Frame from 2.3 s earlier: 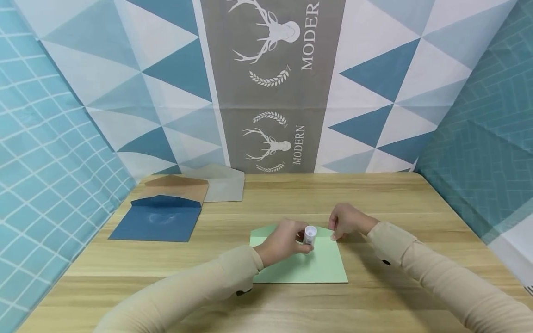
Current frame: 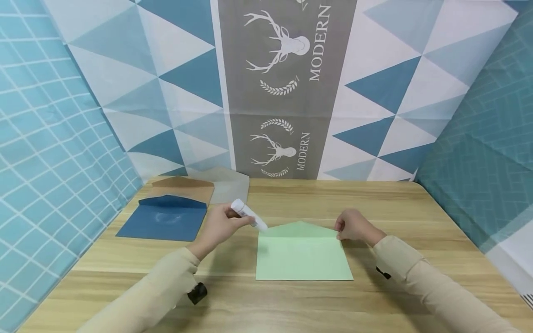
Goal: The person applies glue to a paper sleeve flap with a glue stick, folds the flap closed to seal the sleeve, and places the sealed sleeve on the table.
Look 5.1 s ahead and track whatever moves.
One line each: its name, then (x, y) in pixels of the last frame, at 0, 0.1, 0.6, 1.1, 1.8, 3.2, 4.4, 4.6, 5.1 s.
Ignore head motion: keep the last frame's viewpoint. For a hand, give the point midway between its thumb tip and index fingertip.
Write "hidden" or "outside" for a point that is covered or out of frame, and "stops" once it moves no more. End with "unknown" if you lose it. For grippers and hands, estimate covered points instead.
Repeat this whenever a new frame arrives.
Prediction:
white glue stick: (249, 215) (245, 214) (229, 215) (227, 217) (233, 224) (237, 228) (233, 225) stops
left hand: (245, 219) (241, 218) (225, 218) (222, 220) (229, 227) (233, 232) (230, 229) stops
right hand: (334, 238) (332, 236) (296, 223) (298, 248) (296, 259) (311, 251) (295, 253) (291, 254) (288, 251)

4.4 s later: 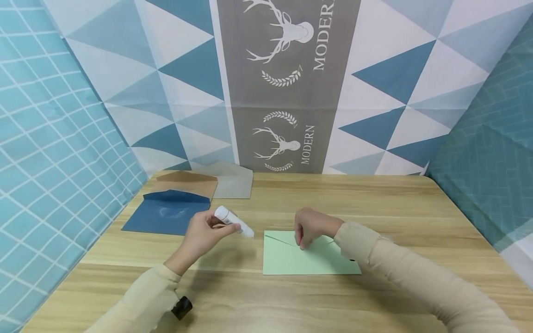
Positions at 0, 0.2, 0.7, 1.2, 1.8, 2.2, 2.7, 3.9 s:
white glue stick: (234, 222) (235, 220) (236, 220) (233, 222) (231, 222) (231, 223) (230, 224) (222, 217)
light green envelope: (310, 253) (310, 253) (310, 253) (310, 255) (309, 254) (309, 253) (309, 254) (293, 245)
left hand: (231, 225) (231, 224) (232, 223) (231, 226) (227, 225) (226, 226) (226, 226) (217, 218)
right hand: (298, 250) (294, 250) (291, 248) (286, 249) (341, 237) (342, 238) (341, 244) (324, 230)

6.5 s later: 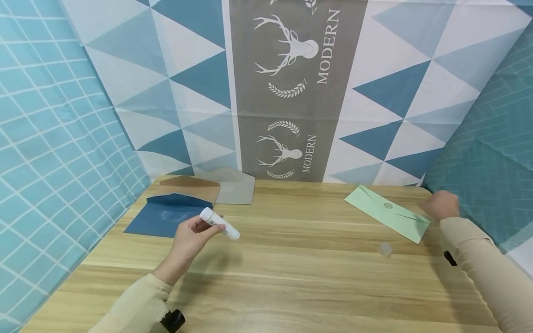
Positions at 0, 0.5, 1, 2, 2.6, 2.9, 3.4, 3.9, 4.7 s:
white glue stick: (220, 224) (186, 216) (160, 212) (171, 211) (187, 212) (197, 210) (210, 210) (230, 214) (265, 233)
dark blue envelope: (168, 217) (168, 217) (168, 217) (191, 225) (237, 236) (239, 236) (238, 237) (260, 239) (292, 252)
left hand: (216, 222) (181, 216) (157, 212) (168, 212) (183, 213) (193, 212) (207, 211) (226, 215) (264, 235)

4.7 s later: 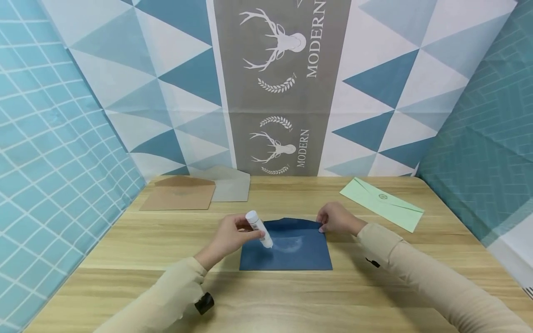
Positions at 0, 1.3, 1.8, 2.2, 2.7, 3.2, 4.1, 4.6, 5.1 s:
white glue stick: (259, 229) (296, 229) (297, 226) (298, 223) (297, 225) (289, 226) (270, 228) (282, 223) (295, 226)
left hand: (257, 232) (296, 233) (299, 231) (300, 227) (296, 229) (289, 230) (270, 231) (281, 227) (295, 231)

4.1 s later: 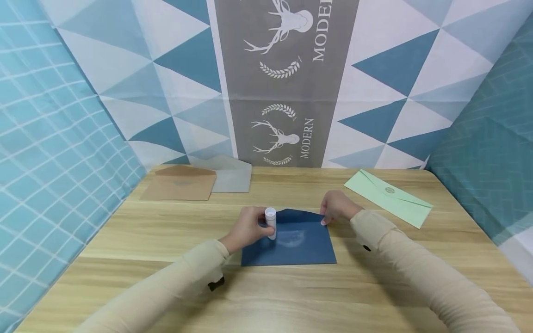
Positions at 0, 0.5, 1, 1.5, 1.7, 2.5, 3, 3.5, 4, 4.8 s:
white glue stick: (271, 223) (284, 218) (297, 221) (291, 222) (288, 222) (271, 222) (281, 217) (292, 227) (284, 226) (246, 212)
left hand: (271, 226) (282, 222) (297, 227) (291, 228) (288, 228) (269, 225) (281, 224) (293, 234) (284, 234) (244, 215)

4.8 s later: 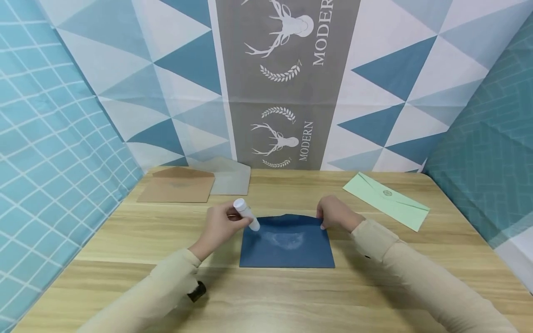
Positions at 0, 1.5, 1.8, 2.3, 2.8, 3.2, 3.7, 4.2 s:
white glue stick: (247, 215) (222, 216) (226, 213) (228, 215) (231, 217) (227, 215) stops
left hand: (244, 217) (220, 219) (223, 217) (225, 218) (228, 219) (225, 219) stops
right hand: (316, 226) (282, 228) (281, 233) (280, 244) (279, 246) (282, 245) (284, 246) (291, 244)

